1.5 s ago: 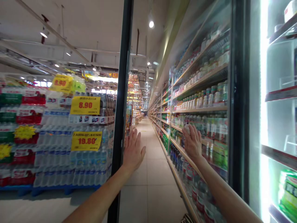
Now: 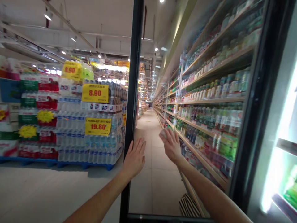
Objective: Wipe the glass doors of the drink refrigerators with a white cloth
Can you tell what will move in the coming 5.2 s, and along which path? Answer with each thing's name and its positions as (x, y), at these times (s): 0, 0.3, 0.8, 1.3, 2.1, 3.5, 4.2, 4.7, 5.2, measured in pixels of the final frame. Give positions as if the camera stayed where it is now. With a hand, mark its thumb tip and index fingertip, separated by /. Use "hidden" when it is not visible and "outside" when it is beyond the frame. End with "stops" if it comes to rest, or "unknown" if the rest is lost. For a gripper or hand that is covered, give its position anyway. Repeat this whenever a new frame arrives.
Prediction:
white cloth: (164, 134) (159, 126) (144, 148) (159, 157) (176, 152) (214, 164) (222, 139) (192, 138) (187, 135)
left hand: (144, 155)/(146, 142) (138, 161)/(142, 149) (133, 169)/(138, 154) (137, 173)/(141, 159) (152, 171)/(156, 157) (157, 163)/(160, 151) (157, 152)/(160, 140) (150, 149)/(152, 137) (150, 150)/(152, 137)
right hand: (167, 142)/(160, 136) (161, 136)/(154, 129) (145, 159)/(138, 152) (161, 167)/(154, 160) (176, 163)/(170, 155) (211, 167)/(213, 156) (217, 143)/(223, 134) (189, 143)/(190, 133) (188, 142)/(185, 132)

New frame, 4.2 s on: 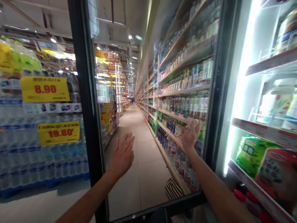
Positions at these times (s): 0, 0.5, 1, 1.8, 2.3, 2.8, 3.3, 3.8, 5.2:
white cloth: (194, 125) (168, 129) (163, 127) (155, 126) (144, 135) (141, 127) (113, 123) (108, 131) (153, 106)
left hand: (132, 151)/(135, 137) (124, 150)/(124, 136) (124, 151)/(125, 136) (124, 153)/(125, 137) (122, 155)/(125, 139) (108, 163)/(111, 146) (94, 160)/(88, 144) (99, 151)/(97, 133) (118, 140)/(121, 124)
right hand: (189, 130)/(194, 120) (166, 135)/(166, 125) (164, 134)/(160, 125) (157, 132)/(151, 124) (146, 139)/(138, 133) (139, 138)/(134, 130) (114, 136)/(106, 129) (111, 134)/(102, 130) (153, 117)/(148, 110)

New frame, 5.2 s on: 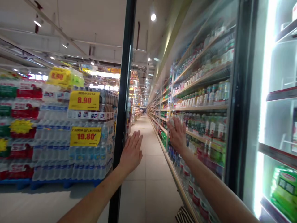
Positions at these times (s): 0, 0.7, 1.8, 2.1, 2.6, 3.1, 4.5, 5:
white cloth: (171, 122) (195, 126) (217, 125) (177, 124) (178, 113) (177, 103) (167, 108) (220, 107)
left hand: (138, 150)/(142, 136) (140, 149)/(142, 136) (139, 150)/(143, 136) (138, 149)/(142, 135) (134, 144)/(138, 130) (134, 146)/(138, 132) (140, 131)/(140, 119) (142, 131)/(140, 118)
right hand: (170, 132)/(166, 125) (190, 135)/(189, 125) (211, 128)/(212, 119) (182, 129)/(175, 123) (179, 119)/(175, 111) (168, 111)/(168, 101) (172, 112)/(165, 105) (217, 110)/(219, 103)

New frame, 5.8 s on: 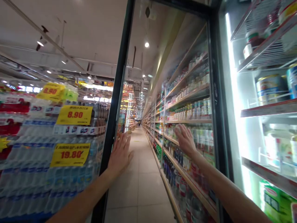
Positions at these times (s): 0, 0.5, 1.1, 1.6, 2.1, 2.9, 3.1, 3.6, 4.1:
white cloth: (178, 130) (168, 131) (166, 128) (143, 147) (135, 129) (141, 146) (146, 153) (149, 157) (162, 138)
left hand: (132, 150)/(131, 136) (132, 151)/(131, 138) (130, 154)/(131, 139) (124, 171)/(130, 155) (119, 187)/(124, 170) (113, 185)/(119, 168) (116, 183)/(121, 166) (123, 181)/(128, 164) (126, 181)/(129, 163)
right hand: (182, 136)/(176, 129) (172, 136)/(166, 129) (165, 136)/(162, 127) (149, 149)/(140, 146) (136, 139)/(130, 132) (143, 155)/(136, 150) (150, 158)/(143, 154) (153, 160)/(144, 157) (161, 149)/(156, 141)

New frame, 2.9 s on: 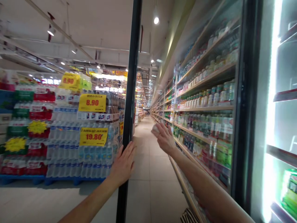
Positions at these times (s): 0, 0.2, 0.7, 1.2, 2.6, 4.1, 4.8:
white cloth: (155, 129) (160, 136) (163, 140) (176, 123) (163, 152) (202, 146) (181, 157)
left hand: (132, 160)/(137, 147) (135, 158)/(138, 146) (140, 158)/(144, 145) (143, 158)/(145, 144) (148, 162)/(151, 148) (148, 166)/(150, 151) (148, 173)/(151, 159)
right hand: (157, 138)/(151, 133) (164, 141)/(157, 136) (167, 142)/(159, 139) (175, 133)/(170, 126) (168, 154)/(160, 151) (200, 152)/(198, 142) (185, 163)/(179, 153)

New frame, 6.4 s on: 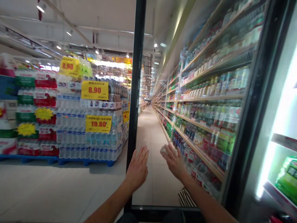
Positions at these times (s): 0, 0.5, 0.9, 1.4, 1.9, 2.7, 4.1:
white cloth: (164, 151) (175, 138) (183, 137) (194, 148) (208, 150) (235, 144) (174, 83)
left hand: (146, 164)/(149, 151) (152, 162)/(156, 149) (159, 162)/(162, 149) (157, 162)/(161, 150) (166, 157)/(169, 145) (152, 141)/(155, 129) (142, 134)/(145, 123)
right hand: (168, 154)/(161, 148) (175, 148)/(170, 141) (181, 148)/(177, 140) (192, 153)/(191, 144) (205, 154)/(206, 143) (228, 140)/(234, 131) (167, 92)/(170, 79)

